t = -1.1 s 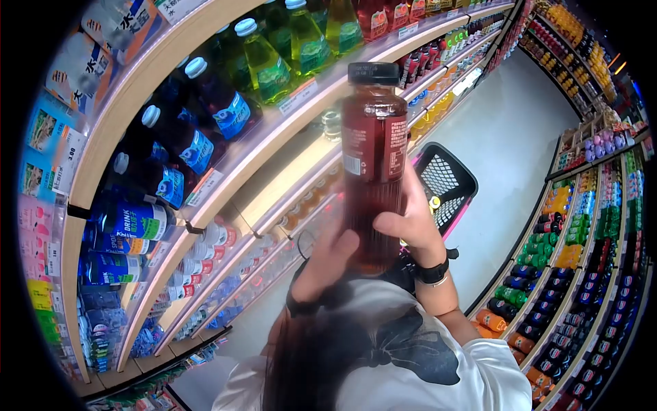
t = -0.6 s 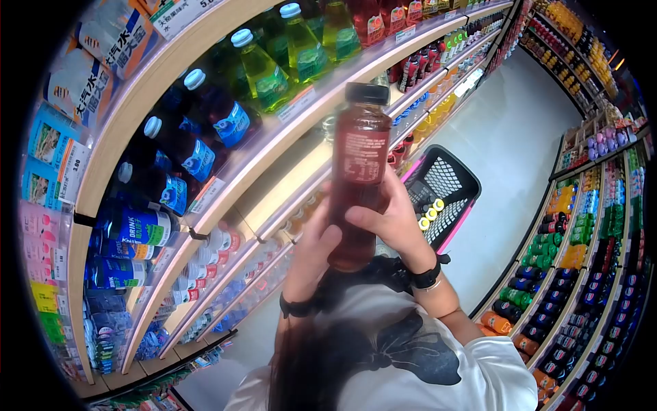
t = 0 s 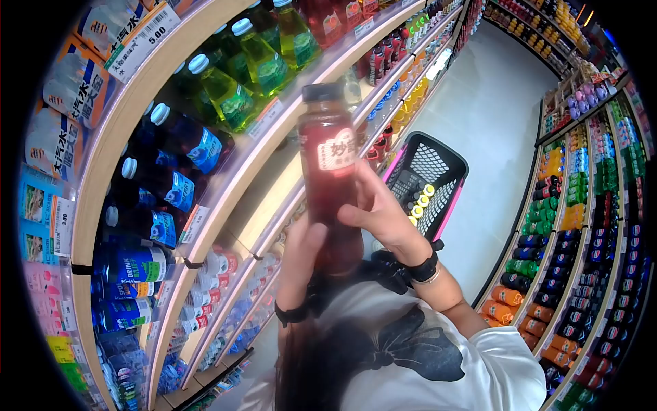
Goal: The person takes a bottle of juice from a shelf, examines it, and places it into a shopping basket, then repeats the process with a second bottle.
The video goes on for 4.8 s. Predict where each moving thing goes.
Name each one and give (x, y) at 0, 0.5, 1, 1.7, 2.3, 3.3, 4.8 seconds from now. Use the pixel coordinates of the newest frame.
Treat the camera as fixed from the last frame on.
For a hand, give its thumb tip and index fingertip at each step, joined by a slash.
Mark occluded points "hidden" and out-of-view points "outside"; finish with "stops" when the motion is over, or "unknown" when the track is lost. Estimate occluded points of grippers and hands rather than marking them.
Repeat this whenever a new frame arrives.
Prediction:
dark red juice bottle with black cap: (332, 180) (343, 208) (359, 206) (384, 206) (376, 191) (368, 201) (511, 219)
left hand: (311, 221)/(331, 205) (336, 253)/(352, 211) (370, 258)/(360, 213) (371, 273)/(363, 214) (368, 255)/(354, 201) (337, 251)/(369, 220) (494, 224)/(502, 209)
right hand: (341, 213)/(333, 172) (360, 234)/(323, 206) (377, 249)/(341, 202) (402, 240)/(379, 162) (373, 218)/(378, 150) (378, 238)/(345, 188) (523, 222)/(520, 207)

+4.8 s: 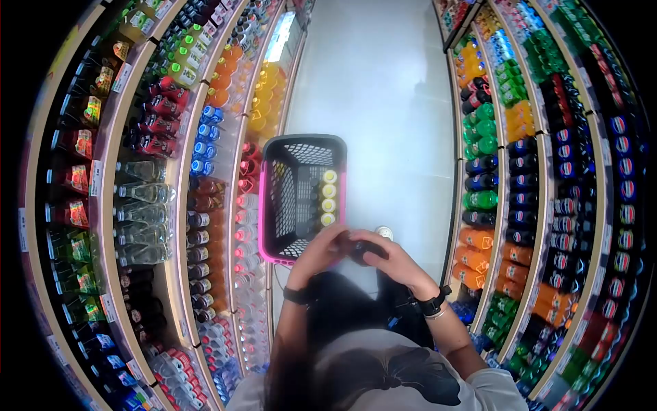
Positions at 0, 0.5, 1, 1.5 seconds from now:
dark red juice bottle with black cap: (357, 249) (347, 176) (311, 168) (299, 158)
left hand: (343, 256)/(348, 229) (359, 194)/(348, 176) (326, 166)/(318, 167) (306, 158)/(302, 160)
right hand: (365, 259)/(353, 238) (356, 192)/(351, 182) (326, 171)/(320, 170) (299, 159)/(299, 159)

